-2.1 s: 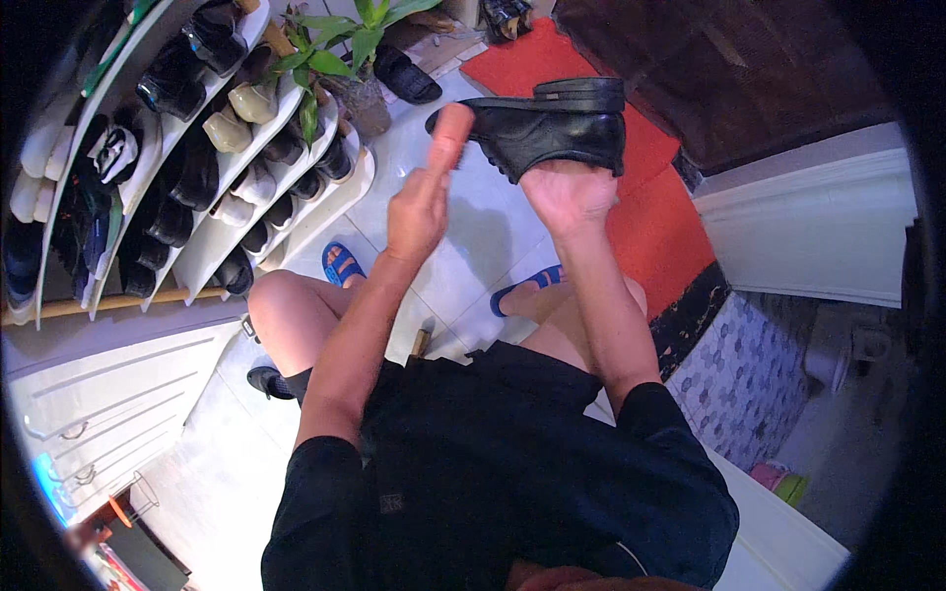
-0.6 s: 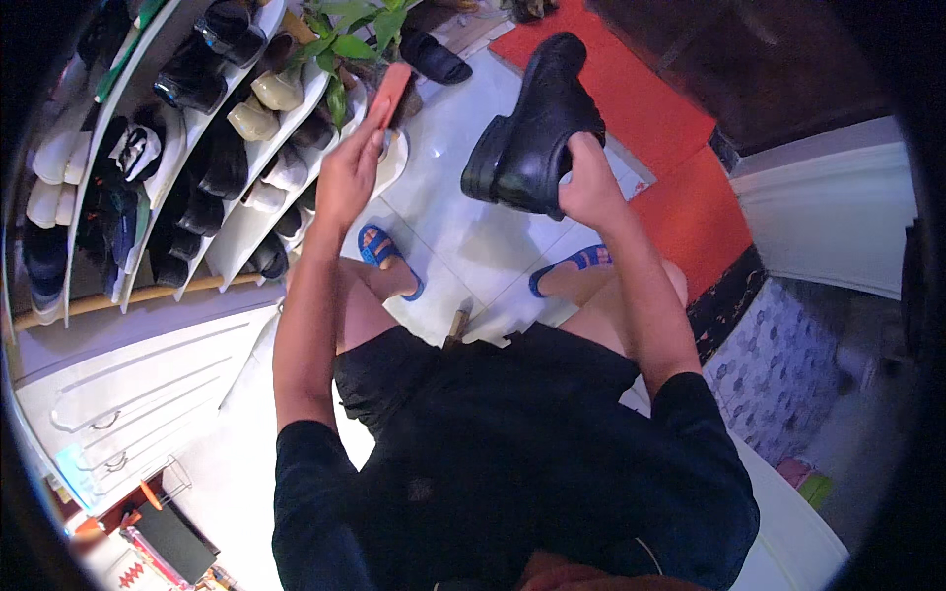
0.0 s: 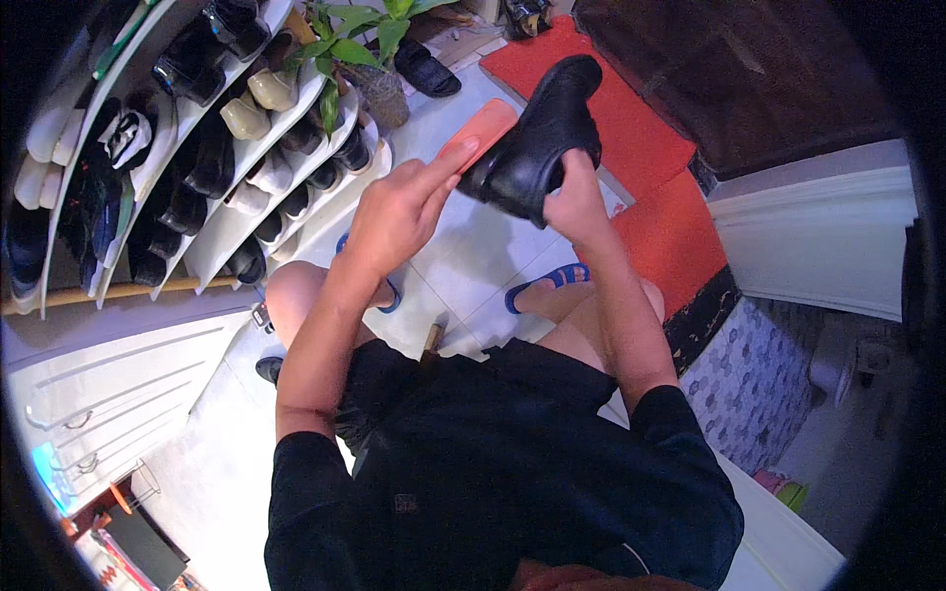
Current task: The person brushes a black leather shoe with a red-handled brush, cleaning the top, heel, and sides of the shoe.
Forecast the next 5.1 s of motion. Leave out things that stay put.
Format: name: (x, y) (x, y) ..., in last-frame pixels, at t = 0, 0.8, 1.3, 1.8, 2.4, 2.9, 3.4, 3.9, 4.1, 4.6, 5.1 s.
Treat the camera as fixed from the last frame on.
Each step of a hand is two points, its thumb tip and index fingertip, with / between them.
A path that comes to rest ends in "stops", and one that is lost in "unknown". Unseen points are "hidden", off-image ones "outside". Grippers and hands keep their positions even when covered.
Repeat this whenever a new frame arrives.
black leather shoe: (541, 140) (561, 140) (575, 143) (532, 154) (536, 137) (546, 144) (518, 169) (532, 155) (559, 130) (569, 131) (558, 136)
red-handled shoe brush: (473, 142) (475, 91) (505, 150) (493, 104) (441, 129) (480, 138) (516, 128) (533, 114) (474, 141) (532, 149) (480, 138)
left hand: (449, 183)/(468, 146) (462, 134)/(472, 98) (450, 171)/(509, 154) (457, 129)/(492, 109) (420, 159)/(440, 134) (433, 156)/(483, 145) (460, 140)/(514, 133) (481, 142)/(534, 120) (459, 182)/(476, 149) (518, 189)/(530, 154) (487, 171)/(487, 143)
right hand: (524, 174)/(541, 136) (611, 126)/(570, 108) (627, 126)/(577, 107) (600, 122)/(548, 110) (582, 126)/(541, 116) (588, 123)/(537, 109) (567, 132)/(508, 123) (589, 123)/(532, 105) (623, 123)/(571, 95) (613, 135)/(569, 105) (621, 138)/(573, 104)

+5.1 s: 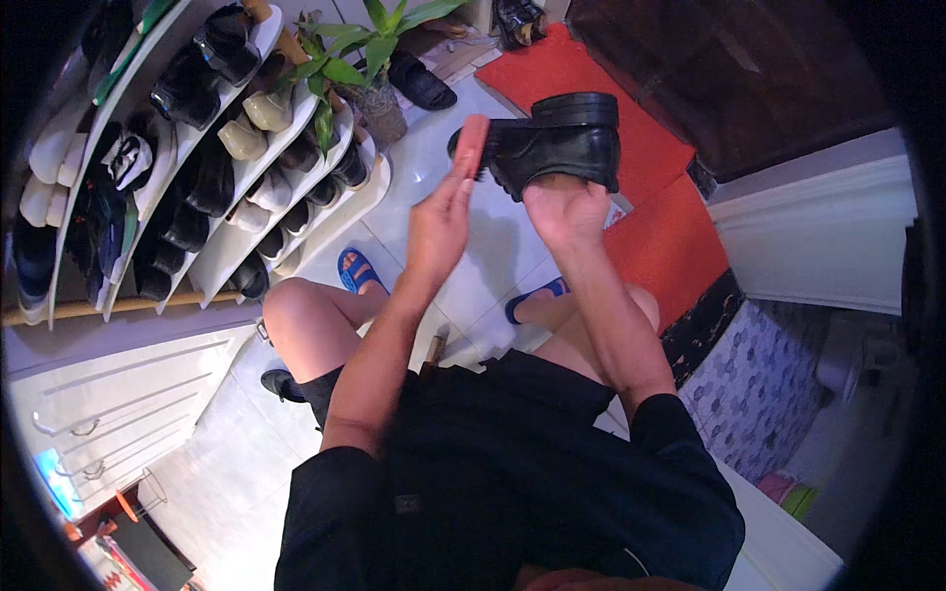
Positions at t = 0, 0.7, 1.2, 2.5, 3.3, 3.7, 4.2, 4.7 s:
black leather shoe: (544, 149) (536, 154) (508, 154) (467, 188) (550, 101) (567, 91) (556, 123) (527, 142)
red-handled shoe brush: (469, 154) (446, 181) (475, 191) (460, 148) (368, 67) (468, 111) (508, 166) (496, 101)
left hand: (476, 186)/(475, 159) (427, 218)/(447, 190) (436, 219)/(478, 196) (445, 166)/(460, 152) (366, 104)/(368, 80) (439, 153)/(459, 123) (466, 176)/(510, 168) (469, 141)/(492, 112)
right hand: (606, 147)/(559, 116) (599, 146)/(547, 121) (502, 172)/(492, 153) (481, 267)/(480, 243) (572, 158)/(569, 114) (646, 111)/(604, 82) (591, 140)/(568, 126) (567, 151)/(534, 134)

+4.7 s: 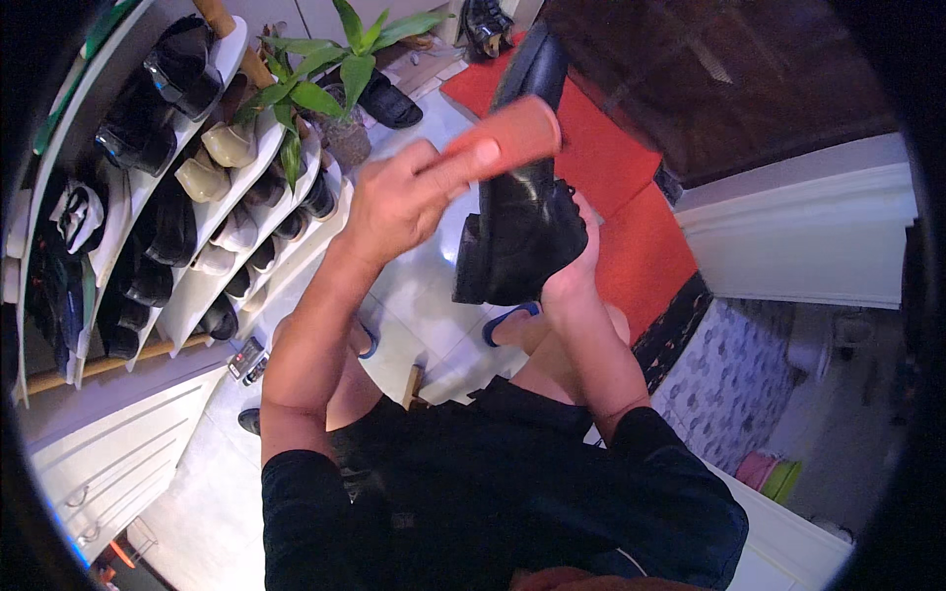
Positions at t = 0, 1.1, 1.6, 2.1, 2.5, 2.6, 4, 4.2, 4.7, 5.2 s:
black leather shoe: (523, 185) (487, 150) (507, 161) (529, 208) (515, 208) (517, 207) (505, 216) (524, 211) (519, 204) (530, 209)
red-handled shoe brush: (500, 146) (372, 104) (431, 106) (420, 129) (449, 199) (411, 156) (430, 159) (436, 154) (436, 154) (467, 165)
left hand: (465, 188)/(500, 163) (370, 146)/(373, 105) (421, 155)/(432, 115) (408, 167)/(415, 133) (422, 221)/(453, 198) (395, 190)/(414, 159) (420, 187)/(424, 165) (425, 184)/(433, 155) (424, 184)/(433, 157) (449, 200)/(461, 175)
right hand: (564, 193)/(533, 178) (564, 181)/(512, 152) (514, 188)/(487, 168) (469, 229)/(473, 186) (487, 220)/(489, 188) (513, 209)/(496, 185) (501, 195)/(488, 168) (510, 218)/(494, 190) (489, 229)/(482, 193) (485, 233)/(485, 217)

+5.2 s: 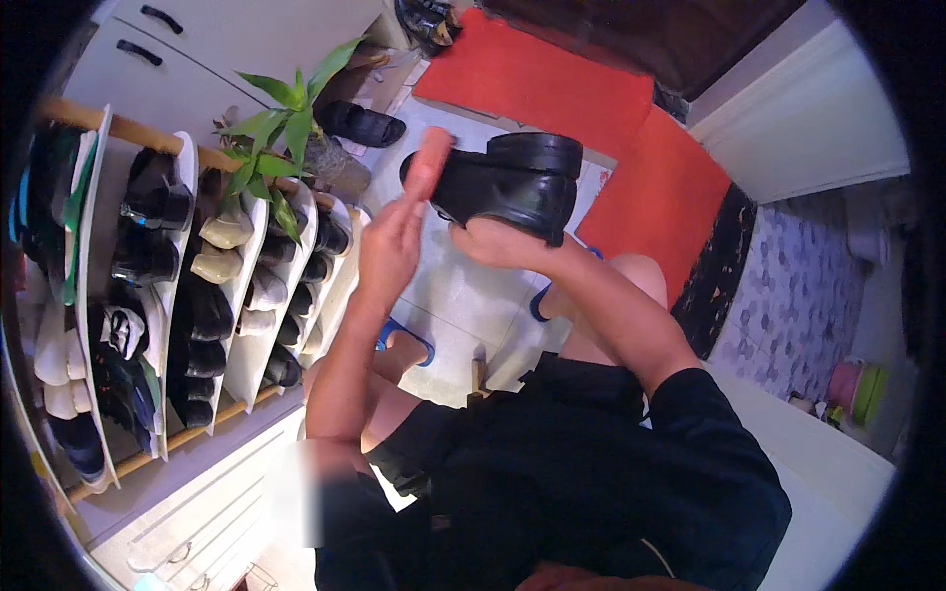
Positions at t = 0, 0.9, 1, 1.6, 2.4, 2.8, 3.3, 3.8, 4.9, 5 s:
black leather shoe: (500, 186) (485, 173) (481, 169) (444, 149) (456, 134) (459, 139) (440, 148) (459, 167) (505, 169) (506, 170)
red-handled shoe brush: (424, 168) (429, 180) (466, 188) (438, 168) (429, 168) (433, 173) (388, 137) (409, 153) (375, 139) (426, 149)
left hand: (421, 207)/(423, 180) (416, 226)/(421, 200) (441, 235)/(451, 210) (435, 212)/(440, 176) (417, 212)/(430, 176) (410, 201)/(423, 172) (400, 189)/(399, 153) (399, 184)/(406, 160) (378, 175)/(379, 152) (417, 198)/(421, 173)
right hand: (464, 225)/(460, 210) (462, 218)/(457, 208) (462, 225)/(458, 213) (557, 112)/(458, 128) (567, 103)/(478, 116) (561, 114)/(473, 128) (536, 121)/(458, 126) (560, 123)/(464, 136) (470, 233)/(466, 194) (470, 234)/(467, 203)

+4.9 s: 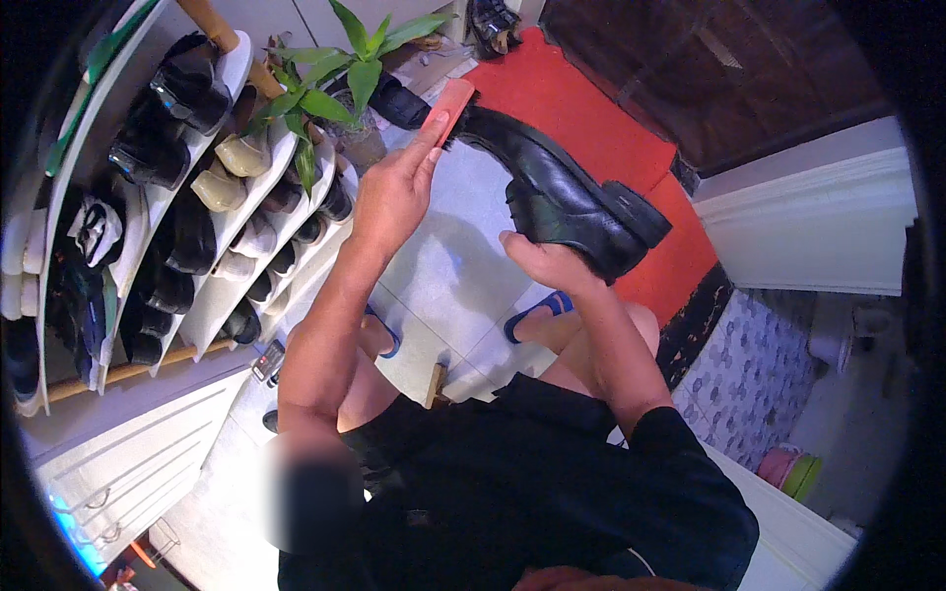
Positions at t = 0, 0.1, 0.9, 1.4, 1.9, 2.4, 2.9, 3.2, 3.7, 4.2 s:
black leather shoe: (559, 192) (557, 193) (561, 192) (552, 179) (556, 181) (545, 189) (554, 193) (555, 198) (553, 185) (525, 182)
red-handled shoe brush: (445, 118) (496, 147) (495, 158) (444, 126) (446, 132) (452, 135) (518, 174) (533, 187) (471, 150) (481, 147)
left hand: (436, 154)/(442, 132) (472, 190)/(481, 167) (467, 183)/(466, 163) (442, 162)/(444, 123) (449, 172)/(451, 134) (453, 176)/(454, 135) (487, 206)/(501, 172) (487, 218)/(502, 196) (460, 186)/(468, 149) (468, 193)/(483, 152)
right hand: (507, 240)/(511, 203) (505, 242)/(508, 211) (519, 246)/(524, 237) (536, 243)/(525, 195) (532, 246)/(521, 212) (523, 253)/(527, 255) (518, 257)/(529, 267) (517, 254)/(518, 252) (531, 246)/(520, 212) (540, 238)/(524, 168)

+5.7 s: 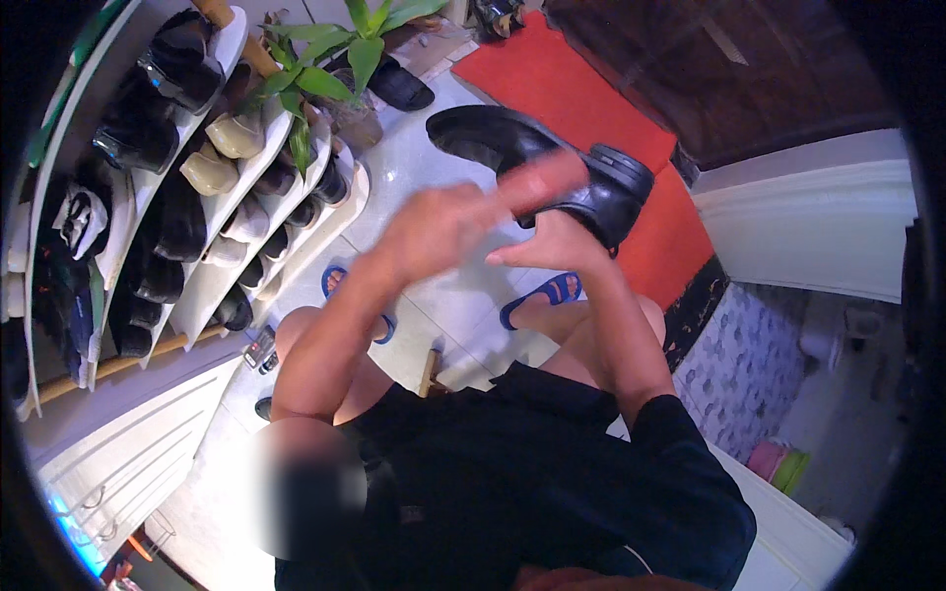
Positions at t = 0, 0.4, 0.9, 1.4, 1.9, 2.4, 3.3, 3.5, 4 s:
black leather shoe: (538, 160) (541, 175) (530, 117) (514, 133) (511, 128) (498, 136) (514, 122) (507, 135) (533, 149)
red-handled shoe brush: (535, 185) (475, 138) (506, 150) (471, 100) (505, 162) (517, 153) (516, 174) (474, 122) (433, 101)
left hand: (491, 218)/(523, 191) (453, 174)/(466, 148) (474, 190)/(504, 159) (466, 158)/(484, 123) (484, 192)/(500, 157) (498, 191)/(517, 153) (498, 214)/(519, 178) (453, 160)/(474, 123) (439, 140)/(443, 114)
right hand: (489, 262)/(506, 215) (509, 241)/(514, 213) (645, 144)/(552, 111) (592, 158)/(527, 118) (641, 148)/(537, 115) (629, 150)/(527, 122) (640, 141)/(537, 111) (636, 146)/(525, 119) (537, 206)/(510, 156)

